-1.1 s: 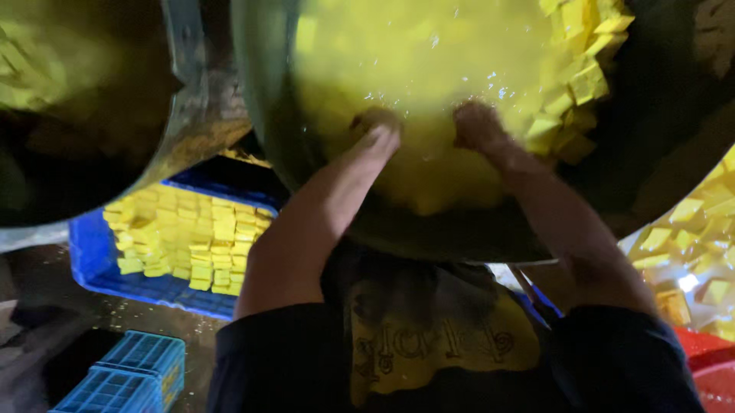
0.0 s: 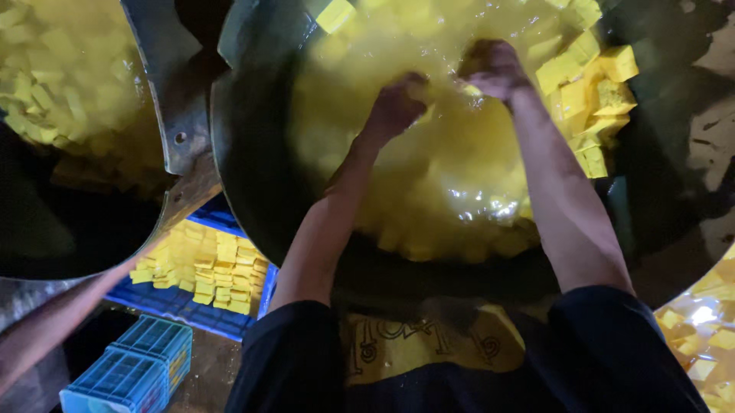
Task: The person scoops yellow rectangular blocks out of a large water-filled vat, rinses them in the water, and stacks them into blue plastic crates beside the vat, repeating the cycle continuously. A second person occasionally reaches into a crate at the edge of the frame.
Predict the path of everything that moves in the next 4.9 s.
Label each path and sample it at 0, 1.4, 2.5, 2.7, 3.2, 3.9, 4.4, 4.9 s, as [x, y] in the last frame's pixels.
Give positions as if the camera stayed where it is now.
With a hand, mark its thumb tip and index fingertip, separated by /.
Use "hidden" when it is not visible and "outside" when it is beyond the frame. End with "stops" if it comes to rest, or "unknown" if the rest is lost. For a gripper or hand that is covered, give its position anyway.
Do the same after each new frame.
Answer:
bunch of yellow tofu blocks: hidden [314, 93] [229, 257] [232, 258] [223, 233] hidden hidden hidden
left hand: [427, 102]/[430, 71] [263, 79]/[283, 63] [206, 250]/[197, 211] [230, 248]/[223, 215] [206, 234]/[222, 203] [236, 226]/[209, 229] [400, 167]/[427, 142] [376, 138]/[378, 129]
right hand: [441, 67]/[449, 60] [390, 104]/[410, 90] [232, 286]/[218, 264] [215, 295]/[204, 265] [191, 258]/[203, 235] [223, 262]/[216, 235] [475, 181]/[484, 150] [468, 177]/[466, 172]

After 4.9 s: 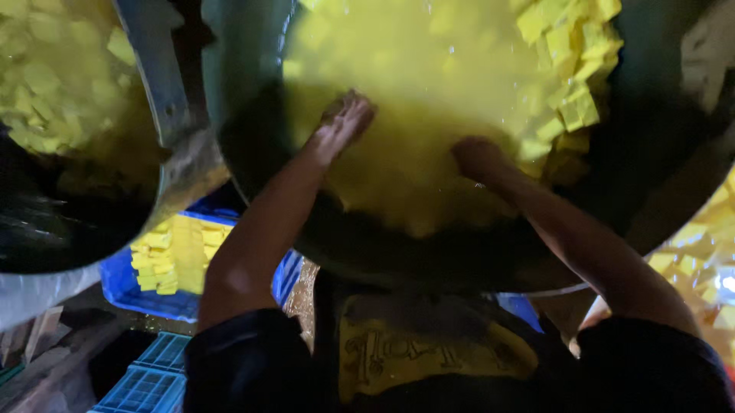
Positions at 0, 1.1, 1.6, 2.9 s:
bunch of yellow tofu blocks: hidden [465, 45] [444, 64] [404, 51]
left hand: [363, 126]/[365, 117] [401, 54]/[410, 36] [426, 27]/[448, 15] [392, 28]/[398, 14]
right hand: [459, 155]/[456, 151] [468, 46]/[461, 25] [454, 69]/[444, 46] [470, 81]/[467, 66]

